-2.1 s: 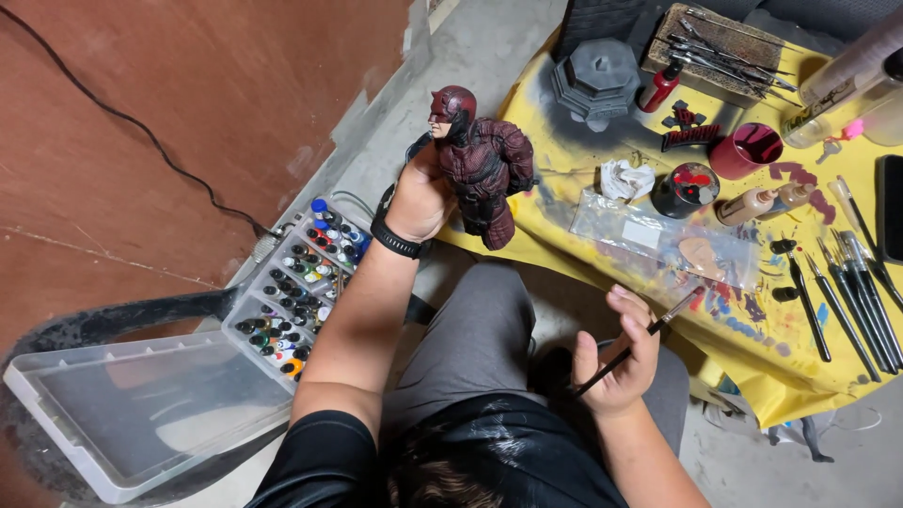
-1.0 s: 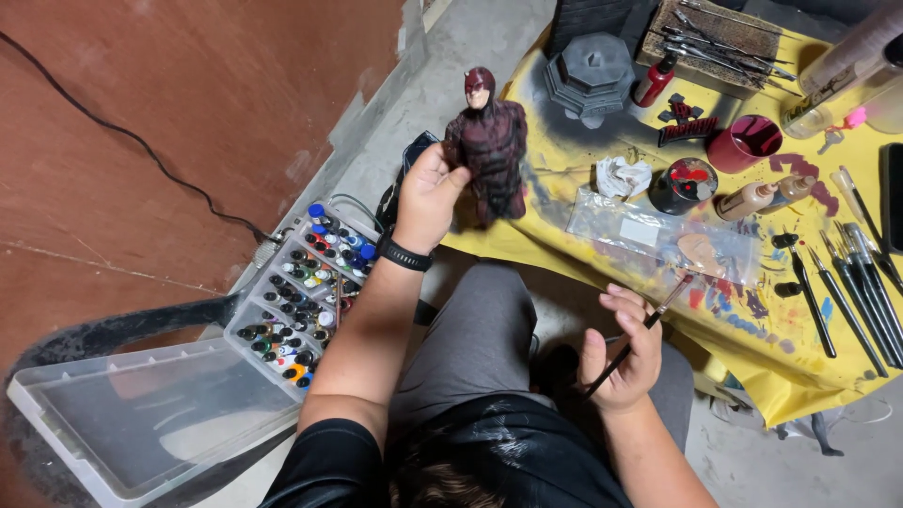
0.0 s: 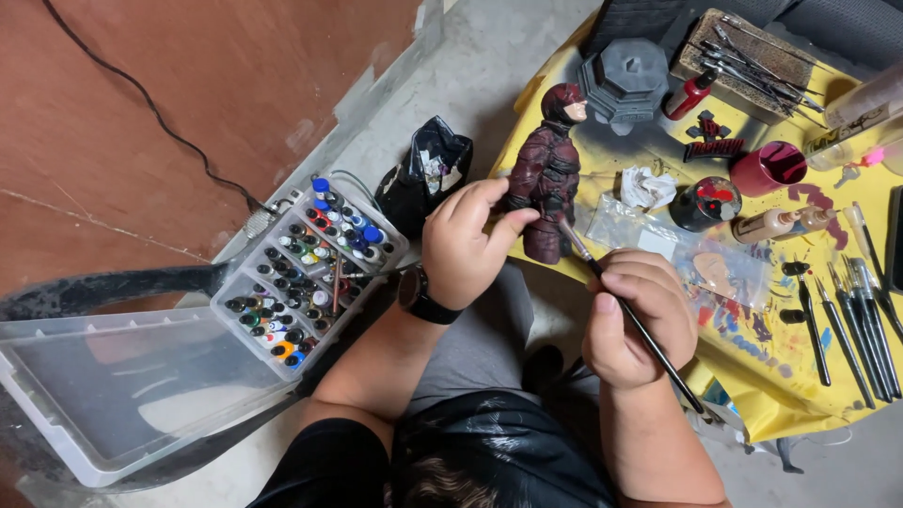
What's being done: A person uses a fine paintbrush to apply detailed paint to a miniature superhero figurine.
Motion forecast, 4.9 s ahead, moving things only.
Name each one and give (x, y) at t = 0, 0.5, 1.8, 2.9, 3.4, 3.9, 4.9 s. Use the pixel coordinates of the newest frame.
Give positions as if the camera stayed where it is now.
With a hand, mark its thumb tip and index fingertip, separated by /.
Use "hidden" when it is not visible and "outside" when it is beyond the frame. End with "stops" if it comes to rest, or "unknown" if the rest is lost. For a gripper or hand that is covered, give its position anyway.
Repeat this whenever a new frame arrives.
dark red superhero figurine: (549, 169) (571, 199) (573, 202) (547, 181) (546, 182) (549, 186) (576, 208)
long black-handled paintbrush: (631, 316) (649, 316) (643, 315) (615, 313) (605, 314) (649, 332) (702, 339)
left hand: (536, 210)/(507, 181) (552, 235)/(531, 206) (559, 239)/(537, 209) (547, 232)/(539, 213) (547, 235)/(537, 218) (554, 237)/(536, 225) (560, 254)/(548, 260)
right hand: (600, 292)/(605, 279) (617, 289)/(620, 282) (606, 285)/(608, 274) (582, 286)/(583, 273) (576, 290)/(577, 278) (614, 301)/(617, 290) (658, 298)/(656, 291)

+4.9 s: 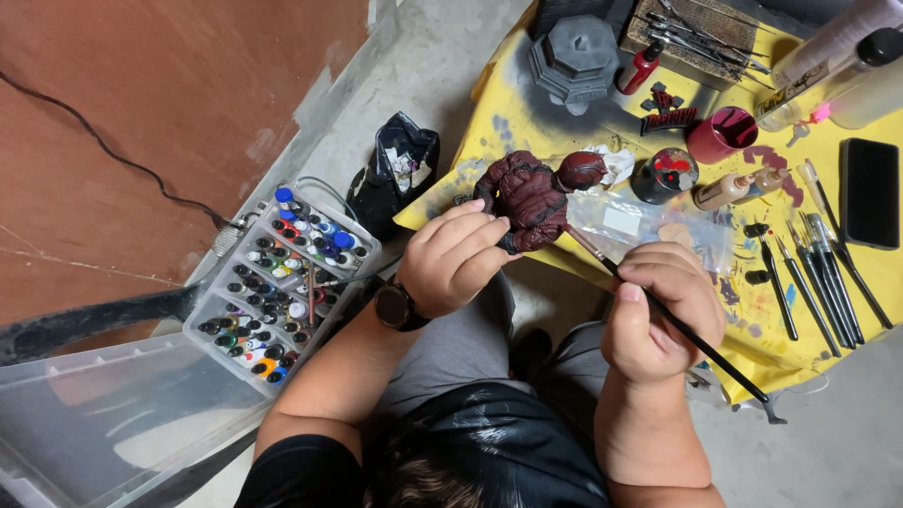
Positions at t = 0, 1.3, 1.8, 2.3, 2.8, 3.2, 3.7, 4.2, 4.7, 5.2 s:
dark red superhero figurine: (529, 198) (489, 215) (497, 207) (498, 209) (490, 214) (492, 245) (500, 264) (505, 268) (508, 264) (532, 244)
long black-handled paintbrush: (666, 315) (572, 275) (570, 277) (575, 277) (574, 294) (670, 318) (707, 272) (689, 222) (711, 229) (667, 342)
left hand: (518, 245)/(508, 252) (464, 247)/(427, 214) (469, 239)/(449, 203) (467, 229)/(458, 194) (455, 221)/(459, 185) (455, 228)/(467, 208) (462, 243)/(478, 222) (467, 248)/(484, 224) (470, 242)/(487, 218) (497, 249)/(504, 223)
right hand: (620, 279)/(618, 272) (522, 288)/(556, 242) (523, 286)/(558, 246) (518, 284)/(561, 246) (522, 287)/(564, 256) (643, 304)/(655, 281) (680, 259)/(660, 262) (658, 221)/(639, 228) (699, 220)/(673, 224) (617, 309)/(614, 297)

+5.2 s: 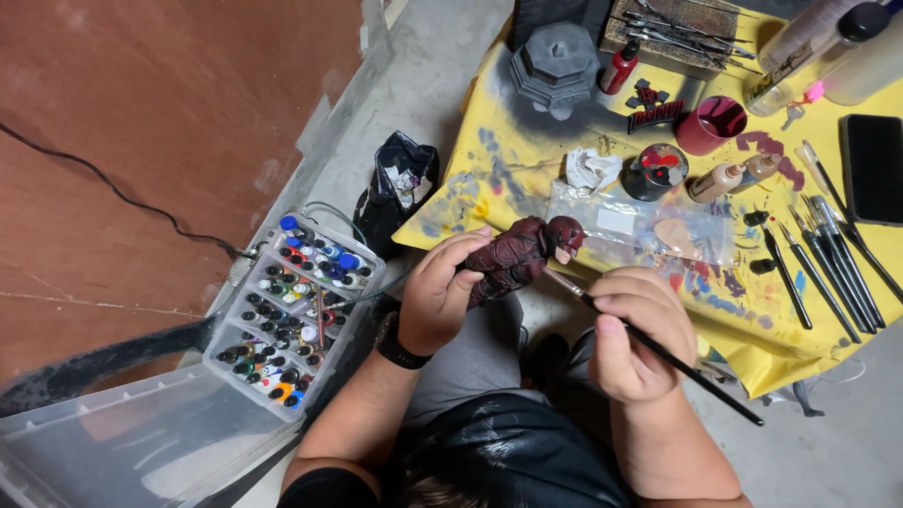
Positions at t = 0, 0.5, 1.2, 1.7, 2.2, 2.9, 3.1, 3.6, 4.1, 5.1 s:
dark red superhero figurine: (515, 257) (514, 258) (519, 261) (530, 256) (495, 236) (505, 238) (503, 237) (499, 233) (498, 233) (497, 247)
long black-handled paintbrush: (653, 346) (619, 330) (662, 348) (668, 320) (660, 320) (626, 320) (629, 320) (590, 328) (574, 322) (653, 326)
left hand: (481, 264)/(486, 238) (482, 265)/(488, 240) (487, 271)/(493, 243) (500, 291)/(509, 255) (459, 247)/(464, 220) (478, 259)/(475, 233) (478, 260)/(473, 234) (481, 259)/(468, 232) (486, 263)/(475, 237) (461, 250)/(469, 222)
right hand: (601, 316)/(598, 303) (576, 299)/(572, 288) (609, 314)/(602, 303) (616, 287)/(610, 284) (623, 298)/(625, 292) (584, 295)/(586, 290) (587, 295)/(589, 289) (553, 302)/(552, 296) (539, 298)/(536, 289) (617, 306)/(618, 303)

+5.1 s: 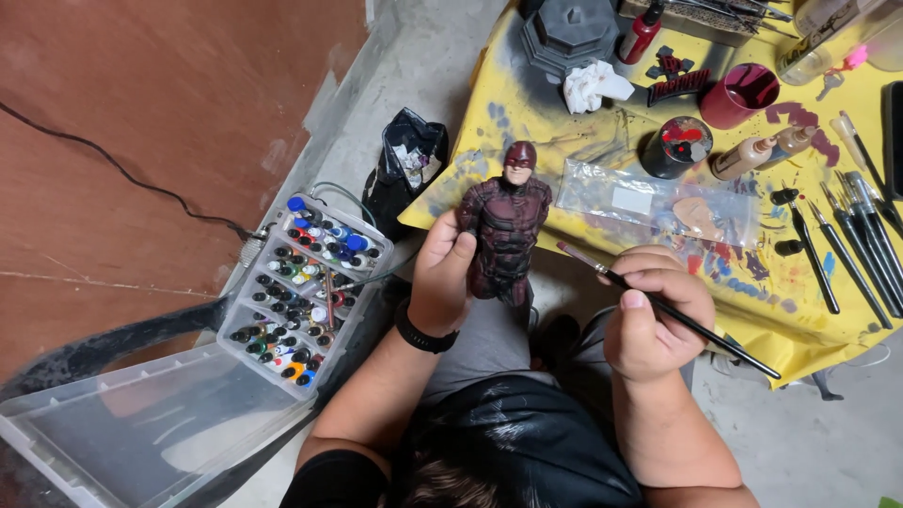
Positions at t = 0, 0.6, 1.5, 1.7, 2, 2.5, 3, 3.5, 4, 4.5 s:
long black-handled paintbrush: (667, 309) (649, 294) (650, 287) (649, 286) (651, 286) (664, 292) (644, 304) (642, 299) (610, 311) (590, 310)
left hand: (467, 229)/(476, 200) (478, 232)/(488, 212) (476, 232)/(489, 215) (478, 232)/(491, 216) (477, 230)/(491, 214) (479, 232)/(490, 212) (489, 239)/(479, 223) (492, 242)/(479, 224) (500, 251)/(481, 230) (506, 250)/(486, 227)
right hand: (630, 288)/(631, 284) (610, 278)/(612, 274) (611, 273)/(612, 269) (611, 270)/(611, 267) (610, 272)/(612, 268) (626, 278)/(629, 272) (610, 283)/(616, 278) (607, 277)/(611, 272) (570, 286)/(574, 281) (554, 287)/(556, 279)

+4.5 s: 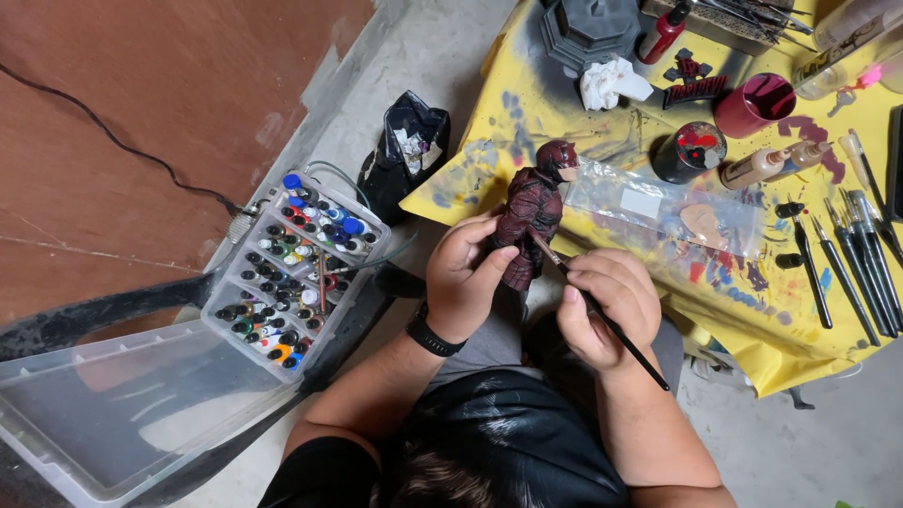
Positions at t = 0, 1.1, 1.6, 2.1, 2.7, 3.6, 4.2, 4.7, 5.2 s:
dark red superhero figurine: (532, 213) (466, 206) (450, 212) (462, 206) (497, 208) (502, 227) (507, 228) (502, 227) (496, 226)
long black-handled paintbrush: (601, 312) (683, 259) (659, 119) (651, 141) (605, 327) (653, 328) (631, 338) (637, 335) (625, 304)
left hand: (515, 245)/(496, 220) (446, 230)/(437, 209) (428, 235)/(420, 215) (447, 235)/(430, 214) (481, 242)/(460, 216) (465, 230)/(474, 210) stops
right hand: (567, 286)/(568, 278) (659, 236)/(663, 232) (633, 123)/(633, 124) (624, 141)/(622, 149) (568, 309)/(567, 297) (619, 310)/(616, 300) (595, 321)/(593, 309) (599, 317)/(597, 308) (596, 294)/(590, 291)

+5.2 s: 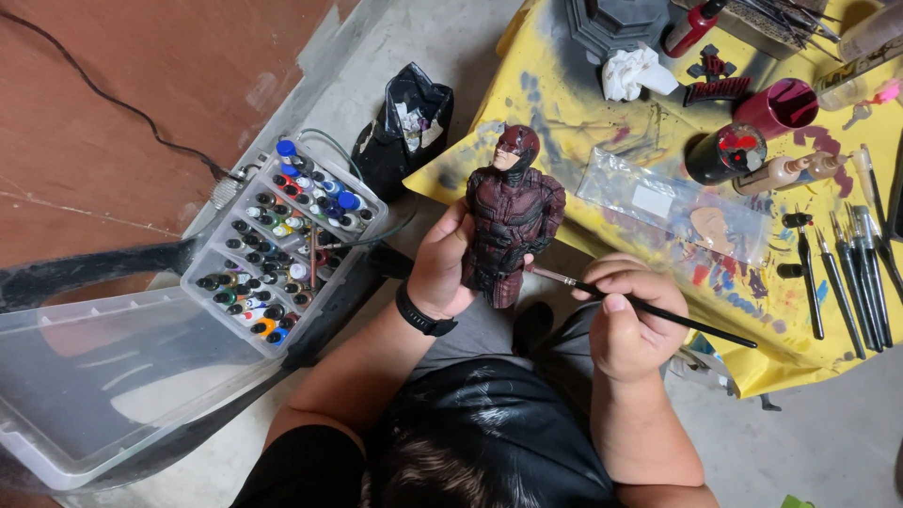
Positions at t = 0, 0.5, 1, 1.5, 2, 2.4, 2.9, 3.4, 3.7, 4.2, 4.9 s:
dark red superhero figurine: (511, 214) (510, 216) (510, 215) (511, 215) (512, 214) (519, 199) (526, 205) (526, 207) stops
long black-handled paintbrush: (639, 305) (635, 302) (637, 303) (635, 299) (654, 302) (622, 327) (608, 316) (583, 321) (564, 319) stops
left hand: (481, 214)/(494, 195) (476, 216)/(491, 197) (478, 215)/(494, 196) (477, 216)/(493, 196) (477, 214)/(488, 199) (499, 230)/(481, 202) (511, 241)/(499, 208) (510, 233)/(499, 202) (511, 233)/(504, 203) (515, 239)/(510, 208) (515, 241)/(509, 210)
right hand: (610, 293)/(603, 289) (604, 289)/(598, 286) (605, 291)/(600, 286) (604, 288)/(599, 284) (627, 292)/(622, 285) (586, 305)/(588, 297) (575, 293)/(574, 289) (553, 301)/(550, 294) (534, 301)/(530, 290) (525, 297)/(523, 287) (531, 303)/(528, 295)

